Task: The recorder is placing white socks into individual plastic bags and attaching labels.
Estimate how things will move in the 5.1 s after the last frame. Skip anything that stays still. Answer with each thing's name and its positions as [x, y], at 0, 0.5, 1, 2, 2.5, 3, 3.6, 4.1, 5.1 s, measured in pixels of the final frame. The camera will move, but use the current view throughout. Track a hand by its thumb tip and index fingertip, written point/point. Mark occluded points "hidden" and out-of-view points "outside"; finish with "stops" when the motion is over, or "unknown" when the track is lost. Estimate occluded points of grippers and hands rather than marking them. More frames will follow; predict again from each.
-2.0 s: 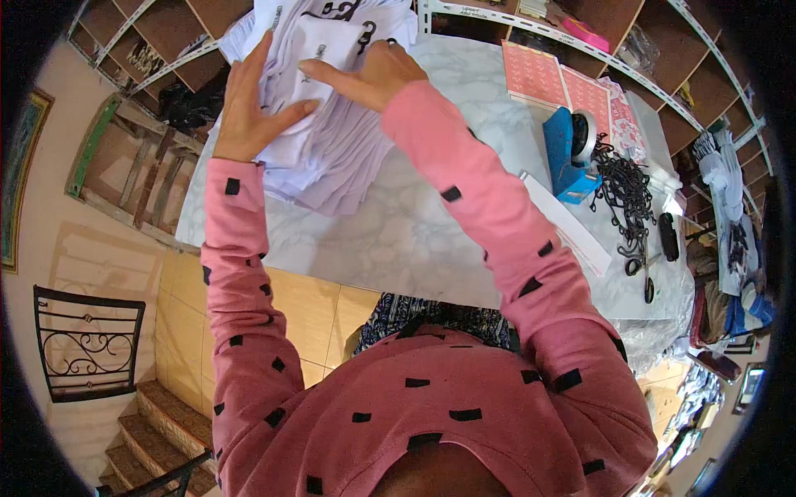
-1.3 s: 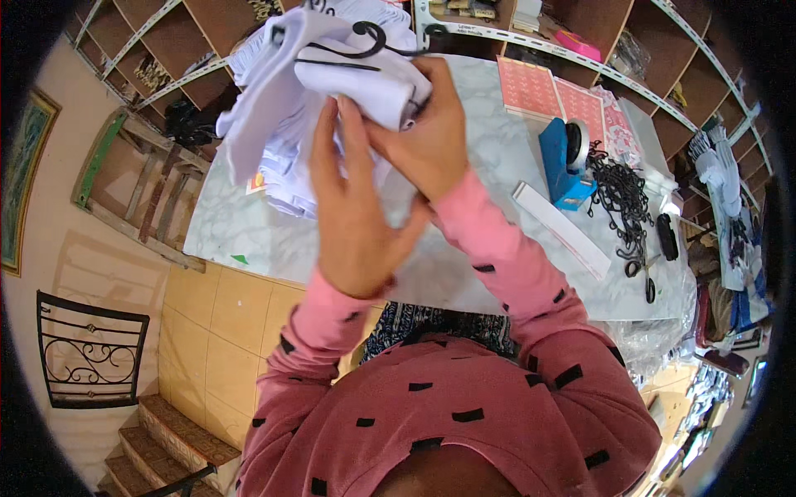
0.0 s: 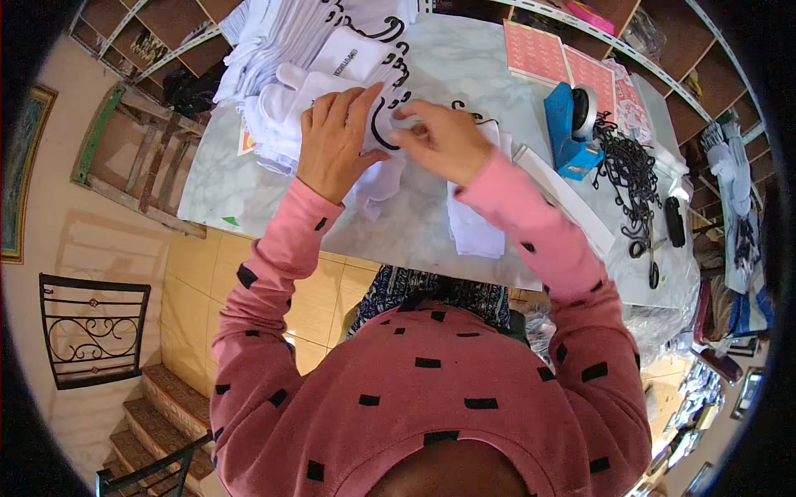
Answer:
white sock pair with black hook: [479, 205] [479, 205] [479, 205] [494, 211] [492, 207] [497, 213] [500, 216] [503, 219] [510, 219]
white sock pair with black hook: [317, 106] [356, 119] [374, 92] [343, 78] stops
pink and white paper label band: hidden hidden hidden [551, 189] [569, 172] [542, 171] [528, 189] [508, 177] [514, 179]
left hand: [379, 156]/[383, 92] [374, 89]/[347, 23] [371, 103]/[368, 89] [483, 182]/[466, 142] [483, 166]/[474, 146] [483, 158]/[489, 138] [474, 174]/[480, 166] [496, 163]/[493, 160] [503, 167]/[498, 162]
right hand: [398, 134]/[402, 110] [365, 30]/[329, 3] [432, 37]/[418, 15] [566, 220]/[576, 197] [606, 205]/[609, 200] [525, 174]/[522, 166] [543, 201]/[531, 184] [520, 173]/[518, 172] [585, 192]/[593, 202]

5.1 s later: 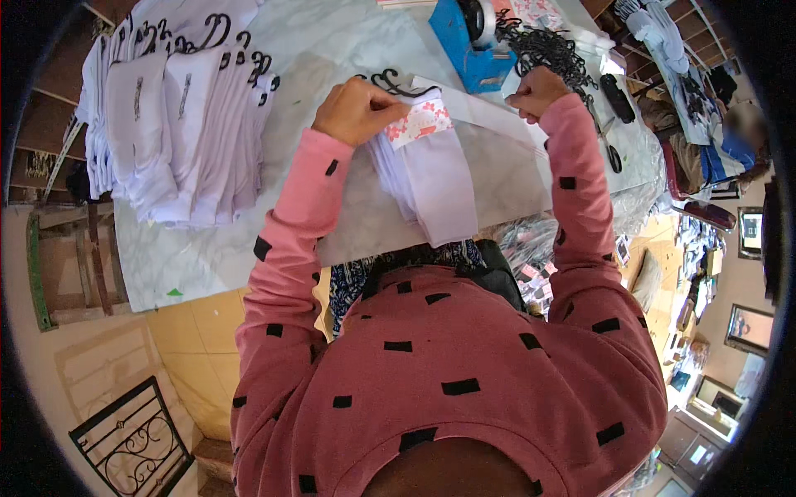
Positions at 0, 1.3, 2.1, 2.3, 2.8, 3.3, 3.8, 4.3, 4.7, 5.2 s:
white sock pair with black hook: [432, 168] [420, 163] [422, 149] [435, 176] [417, 149] [470, 116] [461, 147] [458, 105] [458, 123] [509, 161]
pink and white paper label band: [418, 123] [413, 128] [410, 115] [437, 112] [402, 120] [413, 107] [424, 95] [435, 84] [437, 78] [486, 132]
stack of clear plastic bags: hidden outside outside [350, 113] [317, 172] [309, 170] stops
clear plastic bag: hidden hidden hidden hidden hidden [321, 194] [351, 135] [333, 114] [390, 104] [325, 116]
left hand: [403, 112]/[396, 108] [388, 142]/[388, 132] [344, 90]/[370, 95] [248, 95]/[331, 87] [306, 197]/[269, 182] [282, 207]/[278, 186] [324, 165]/[305, 127] [351, 124]/[342, 91] [410, 109]/[401, 82] [313, 97]/[337, 117]
right hand: [505, 100]/[518, 107] [555, 17]/[566, 14] outside [435, 55]/[398, 46] [412, 155]/[420, 108] [481, 94]/[487, 61] [412, 136]/[400, 105] [449, 92]/[448, 76] [466, 80]/[440, 74] [519, 117]/[488, 56]

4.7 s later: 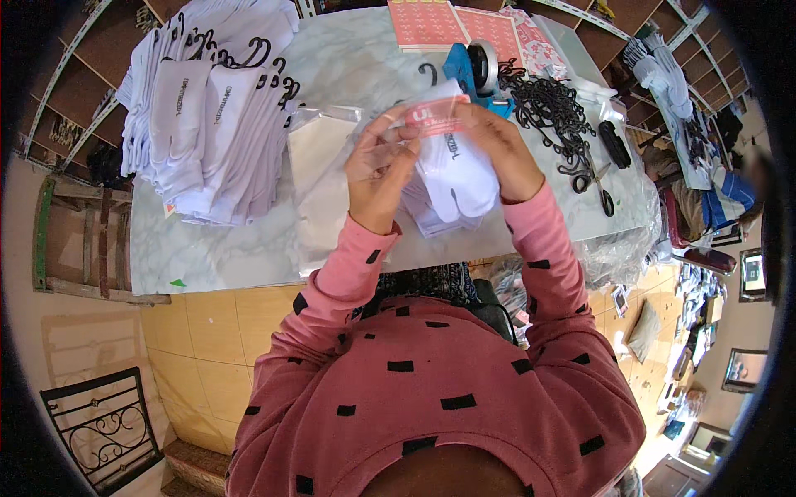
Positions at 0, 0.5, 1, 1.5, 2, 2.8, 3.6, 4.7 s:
white sock pair with black hook: [450, 155] [488, 187] [466, 182] [450, 182] [428, 145] [411, 131] [467, 194] [466, 211]
pink and white paper label band: [438, 117] [473, 163] [448, 161] [426, 146] [374, 94] [346, 113] [450, 145] [462, 199]
clear plastic bag: [398, 137] [342, 140] [406, 124] [406, 140] [390, 121] [374, 123] [463, 189] [458, 200]
left hand: [414, 142]/[409, 118] [334, 123]/[352, 143] [418, 150]/[431, 132] [419, 151]/[414, 114] [423, 137]/[413, 129] [429, 136]/[419, 126] [450, 191]/[454, 170] [393, 122]/[394, 118]
right hand: [464, 120]/[443, 113] [504, 152]/[483, 99] [468, 160]/[458, 141] [462, 181]/[455, 169] [453, 141]/[466, 95] [456, 137]/[444, 103] [428, 103]/[423, 105] [447, 122]/[464, 131]

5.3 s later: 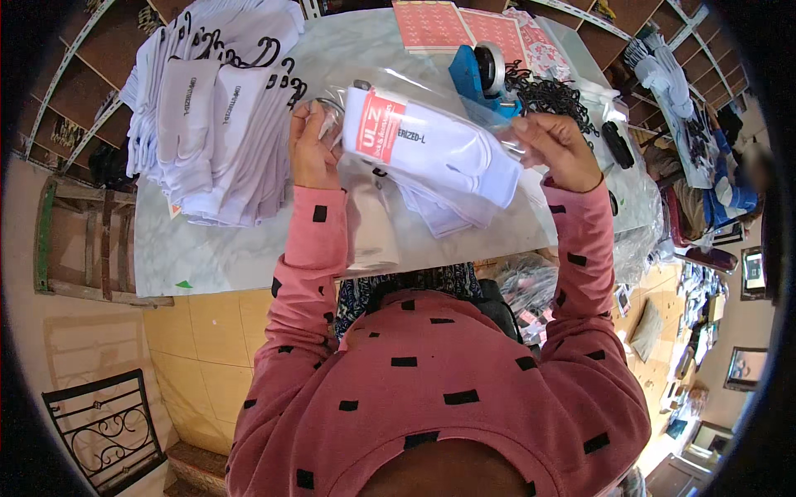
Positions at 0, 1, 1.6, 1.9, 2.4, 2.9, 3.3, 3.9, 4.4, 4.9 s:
white sock pair with black hook: [429, 147] [444, 68] [429, 145] [422, 147] [423, 138] [427, 150] [427, 148] [468, 58] [376, 59] [370, 62]
white sock pair with black hook: [448, 205] [448, 205] [448, 205] [448, 205] [448, 205] [448, 205] [448, 205] [448, 205] [448, 205] [445, 182]
pink and white paper label band: [379, 127] [436, 137] [427, 107] [425, 108] [423, 100] [419, 103] [424, 80] [433, 45] [350, 46] [351, 46]
clear plastic bag: [429, 139] [444, 68] [428, 151] [422, 149] [423, 141] [427, 150] [424, 137] [468, 58] [376, 59] [370, 62]
left hand: [313, 104]/[315, 103] [407, 39]/[394, 19] [387, 185]/[390, 184] [389, 171]/[385, 185] [396, 169]/[389, 186] [400, 167]/[388, 187] [376, 154]/[364, 124] [150, 432]/[102, 410] [200, 485]/[130, 485] [307, 208]/[252, 166]
right hand: [517, 126]/[507, 138] [501, 18]/[499, 1] [458, 186]/[457, 191] [504, 107]/[510, 105] [513, 125]/[513, 129] [434, 165]/[460, 153] [456, 149]/[452, 106] [501, 89]/[507, 59] [404, 59]/[406, 62] [420, 161]/[399, 135]

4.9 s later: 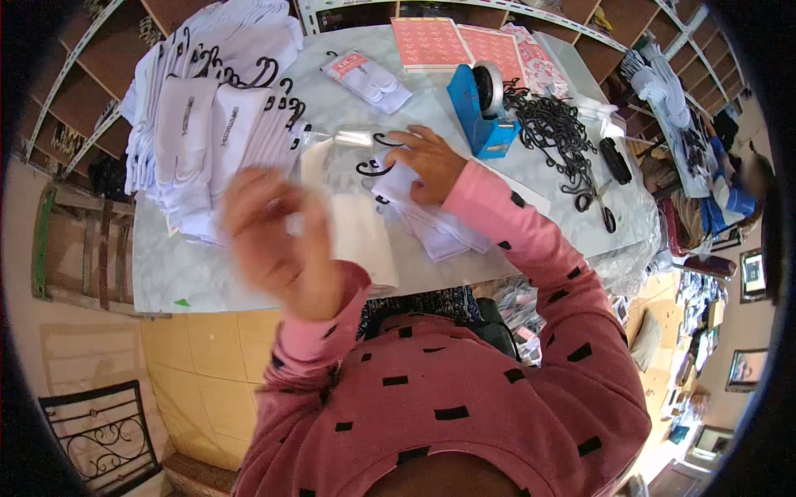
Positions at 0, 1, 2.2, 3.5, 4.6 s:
white sock pair with black hook: [442, 205] [421, 226] [431, 234] [428, 235] [443, 237]
pink and white paper label band: hidden [473, 171] [509, 158] [420, 197] [431, 198]
left hand: [303, 244]/[246, 203] [421, 221]/[369, 170] [404, 191]/[396, 177] [366, 205]/[369, 186] [416, 189]/[407, 186]
right hand: [417, 182]/[396, 156] [469, 191]/[478, 172] [531, 162]/[531, 154] [464, 181]/[457, 171] [498, 115]/[501, 116]

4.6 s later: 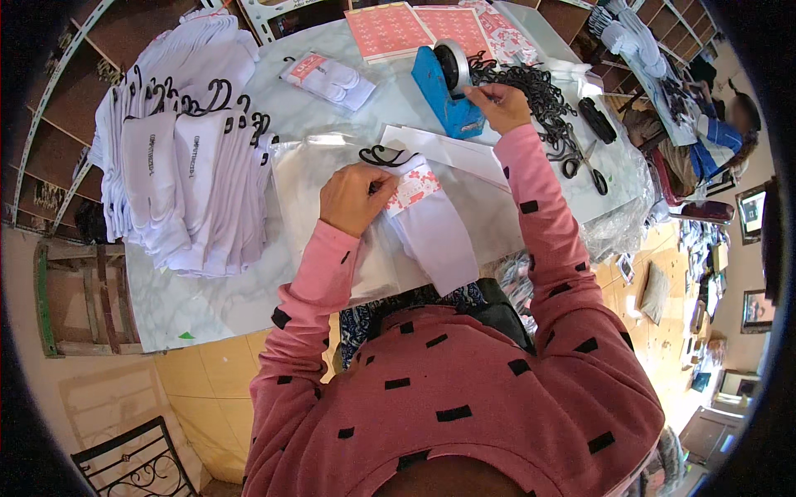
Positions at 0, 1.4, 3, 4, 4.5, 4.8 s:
white sock pair with black hook: [430, 226] [450, 195] [453, 196] [423, 190] [407, 172] [378, 158]
pink and white paper label band: [412, 189] [433, 163] [440, 179] [397, 168] [367, 147] [337, 152]
clear plastic bag: hidden [319, 220] [339, 181] [365, 164] [378, 155] [354, 155]
left hand: [395, 183]/[385, 181] [277, 240]/[274, 238] [321, 173]/[337, 178] [364, 166]/[321, 143] [416, 183]/[409, 170] [412, 184]/[405, 175]
right hand: [468, 92]/[471, 93] [435, 173]/[446, 146] [461, 177]/[455, 122] [437, 192]/[434, 193] [436, 187]/[440, 151] [429, 173]/[435, 126]

